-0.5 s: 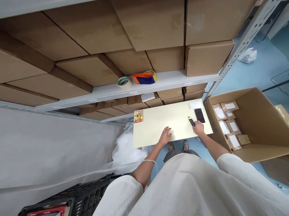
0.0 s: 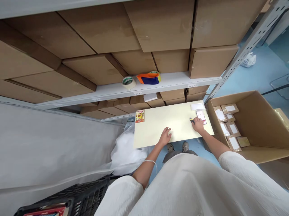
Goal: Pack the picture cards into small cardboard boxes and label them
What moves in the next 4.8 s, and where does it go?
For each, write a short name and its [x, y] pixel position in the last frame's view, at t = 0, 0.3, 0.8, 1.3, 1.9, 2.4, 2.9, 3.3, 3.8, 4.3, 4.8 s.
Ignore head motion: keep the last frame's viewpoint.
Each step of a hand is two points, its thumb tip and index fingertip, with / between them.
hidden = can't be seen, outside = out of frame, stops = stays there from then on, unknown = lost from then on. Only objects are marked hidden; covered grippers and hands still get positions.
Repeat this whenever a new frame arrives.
orange and blue tape dispenser: [149, 79] [149, 79] [149, 78] [152, 80] [178, 113] [180, 118] [184, 115] stops
left hand: [170, 134]/[171, 129] [166, 131]/[168, 127] [154, 130]/[156, 125] [154, 130]/[156, 126] [166, 132]/[169, 128] [166, 137]/[169, 132] [165, 136]/[167, 132] [163, 135]/[165, 131] [157, 131]/[159, 127] [151, 144]/[151, 138] [142, 165]/[140, 159]
right hand: [193, 122]/[193, 120] [179, 115]/[178, 112] [153, 83]/[152, 76] [155, 85]/[155, 81] [179, 118]/[179, 115] [181, 123]/[182, 121] [183, 120]/[184, 118] [183, 120]/[184, 117] [172, 124]/[172, 122] [161, 130]/[160, 129] [147, 148]/[147, 148]

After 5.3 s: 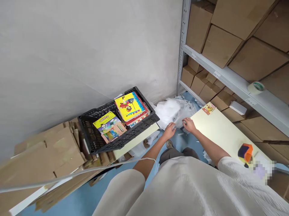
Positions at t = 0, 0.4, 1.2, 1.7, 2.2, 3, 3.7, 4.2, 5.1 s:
translucent wrapping sheet: hidden hidden [172, 116] [171, 115] [178, 108] [207, 127] [204, 128] [201, 125] [203, 128]
left hand: [175, 129]/[177, 124] [175, 123]/[175, 119] [171, 121]/[169, 119] [171, 122]/[170, 119] [176, 111]/[176, 108] [202, 131]/[206, 127] [202, 130]/[206, 123] [197, 126]/[203, 121] [193, 128]/[202, 122]
right hand: [184, 123]/[182, 122] [178, 117]/[177, 117] [170, 118]/[168, 118] [169, 114]/[169, 115] [179, 104]/[181, 104] [219, 134]/[218, 128] [211, 135]/[212, 129] [209, 119]/[210, 119] [204, 112]/[209, 113]

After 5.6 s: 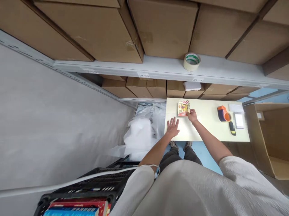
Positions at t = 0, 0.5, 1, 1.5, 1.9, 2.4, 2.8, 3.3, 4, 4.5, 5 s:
colorful picture card pack: [183, 109] [195, 121] [195, 121] [195, 121] [195, 121] [195, 121] [192, 121] [191, 121] [191, 119] [190, 119] [182, 120]
translucent wrapping sheet: [181, 126] [181, 126] [189, 122] [190, 122] [190, 122] [191, 121] [190, 120] [190, 119] [189, 118] [189, 118] [182, 119]
left hand: [179, 130]/[179, 119] [186, 126]/[186, 118] [190, 131]/[193, 124] [190, 131]/[193, 123] [190, 132]/[193, 123] [190, 131]/[194, 122] [189, 130]/[191, 123] [186, 131]/[189, 125] [189, 128]/[191, 123] [192, 125]/[190, 122] [180, 124]/[179, 120]
right hand: [185, 111]/[189, 111] [198, 125]/[201, 125] [200, 124]/[203, 123] [199, 124]/[201, 125] [201, 123]/[202, 123] [202, 123]/[200, 124] [197, 124]/[196, 124] [194, 126]/[192, 125] [196, 126]/[194, 123] [193, 121]/[195, 123] [186, 120]/[185, 122]

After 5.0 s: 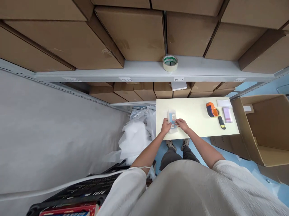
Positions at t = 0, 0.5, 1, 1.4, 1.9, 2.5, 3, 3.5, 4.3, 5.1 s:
black and yellow utility knife: [222, 122] [222, 122] [222, 122] [222, 122] [220, 120] [223, 120] [206, 115] [185, 117] [177, 112] [179, 129]
colorful picture card pack: [173, 119] [173, 119] [178, 116] [182, 115] stops
translucent wrapping sheet: [172, 119] [172, 119] [178, 116] [182, 114] stops
left hand: [170, 124]/[170, 120] [167, 124]/[167, 119] [174, 124]/[175, 119] [182, 122]/[183, 117] [201, 123]/[203, 120] [201, 124]/[204, 121] [191, 122]/[194, 119] [172, 125]/[174, 122] [170, 127]/[172, 123] [169, 129]/[171, 125]
right hand: [176, 120]/[175, 122] [175, 123]/[174, 122] [181, 120]/[181, 119] [193, 118]/[192, 116] [218, 123]/[218, 121] [221, 123]/[222, 119] [205, 119]/[203, 114] [184, 118]/[185, 118] [178, 114]/[179, 113] [182, 132]/[182, 131]

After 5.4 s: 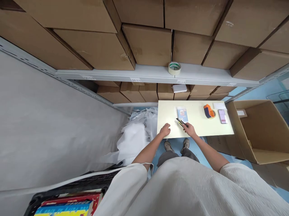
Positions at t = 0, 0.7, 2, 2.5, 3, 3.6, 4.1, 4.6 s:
black and yellow utility knife: [182, 123] [199, 107] [216, 75] [219, 75] stops
colorful picture card pack: [182, 115] [182, 115] [181, 112] [181, 114] [181, 115] [181, 116] [181, 114] [167, 110]
translucent wrapping sheet: [182, 114] [182, 114] [181, 112] [181, 114] [181, 115] [181, 116] [181, 114] [167, 109]
left hand: [169, 130]/[171, 127] [177, 124]/[178, 121] [186, 119]/[186, 117] [184, 121]/[184, 118] [177, 118]/[175, 114] [177, 118]/[174, 115] [178, 119]/[178, 115] [167, 117]/[167, 112]
right hand: [183, 124]/[183, 127] [200, 110]/[198, 111] [220, 78]/[216, 75] [206, 97]/[202, 96] [187, 120]/[186, 116] [187, 121]/[185, 118] [184, 119]/[183, 118] [171, 116]/[170, 113]

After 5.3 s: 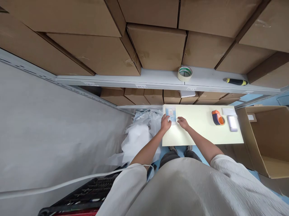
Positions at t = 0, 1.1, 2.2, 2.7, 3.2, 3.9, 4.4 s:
left hand: [170, 122]/[170, 117] [179, 157]/[177, 149] outside outside outside unknown
right hand: [178, 121]/[177, 118] [186, 145]/[183, 143] outside outside outside outside outside

